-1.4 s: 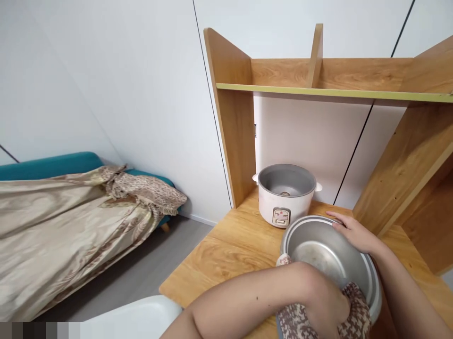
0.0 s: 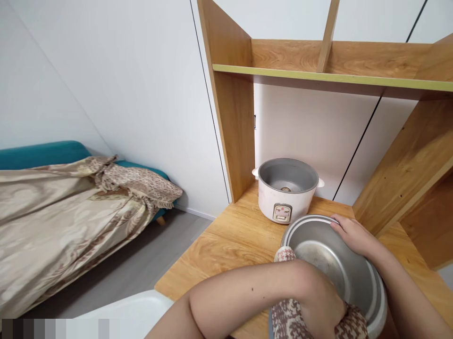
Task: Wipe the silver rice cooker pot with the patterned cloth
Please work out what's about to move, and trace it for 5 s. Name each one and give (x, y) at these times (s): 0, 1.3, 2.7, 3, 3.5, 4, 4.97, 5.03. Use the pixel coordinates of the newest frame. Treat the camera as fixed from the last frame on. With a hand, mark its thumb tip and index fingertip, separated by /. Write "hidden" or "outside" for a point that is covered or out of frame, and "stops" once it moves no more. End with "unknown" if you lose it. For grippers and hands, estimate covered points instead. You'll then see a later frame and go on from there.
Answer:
left hand: outside/(320, 331) outside/(324, 322) outside/(335, 322) outside/(325, 319) outside/(325, 319) outside/(316, 331) unknown
right hand: (331, 221)/(328, 223) (331, 222)/(329, 225) (331, 222)/(329, 226) (331, 221)/(329, 225) (331, 221)/(329, 225) (337, 225)/(341, 235) (335, 224)/(338, 231) (335, 224)/(338, 231)

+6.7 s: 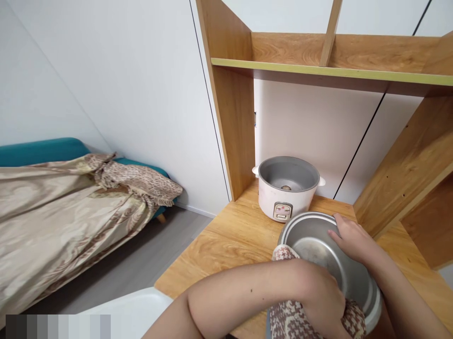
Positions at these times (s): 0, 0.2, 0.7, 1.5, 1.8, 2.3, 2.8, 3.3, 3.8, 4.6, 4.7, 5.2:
left hand: outside/(325, 319) outside/(326, 318) outside/(328, 308) outside/(325, 317) outside/(326, 311) stops

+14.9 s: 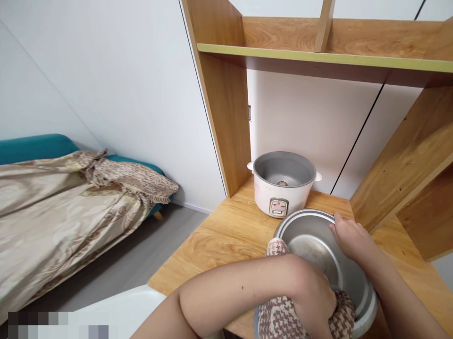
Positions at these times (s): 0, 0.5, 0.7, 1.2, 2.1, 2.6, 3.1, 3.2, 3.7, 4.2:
left hand: outside/(318, 315) outside/(313, 319) outside/(316, 320) outside/(311, 319) outside/(312, 323) outside/(323, 317) (368, 332)/(331, 308) (370, 336)/(330, 308) outside/(320, 314) outside/(319, 314)

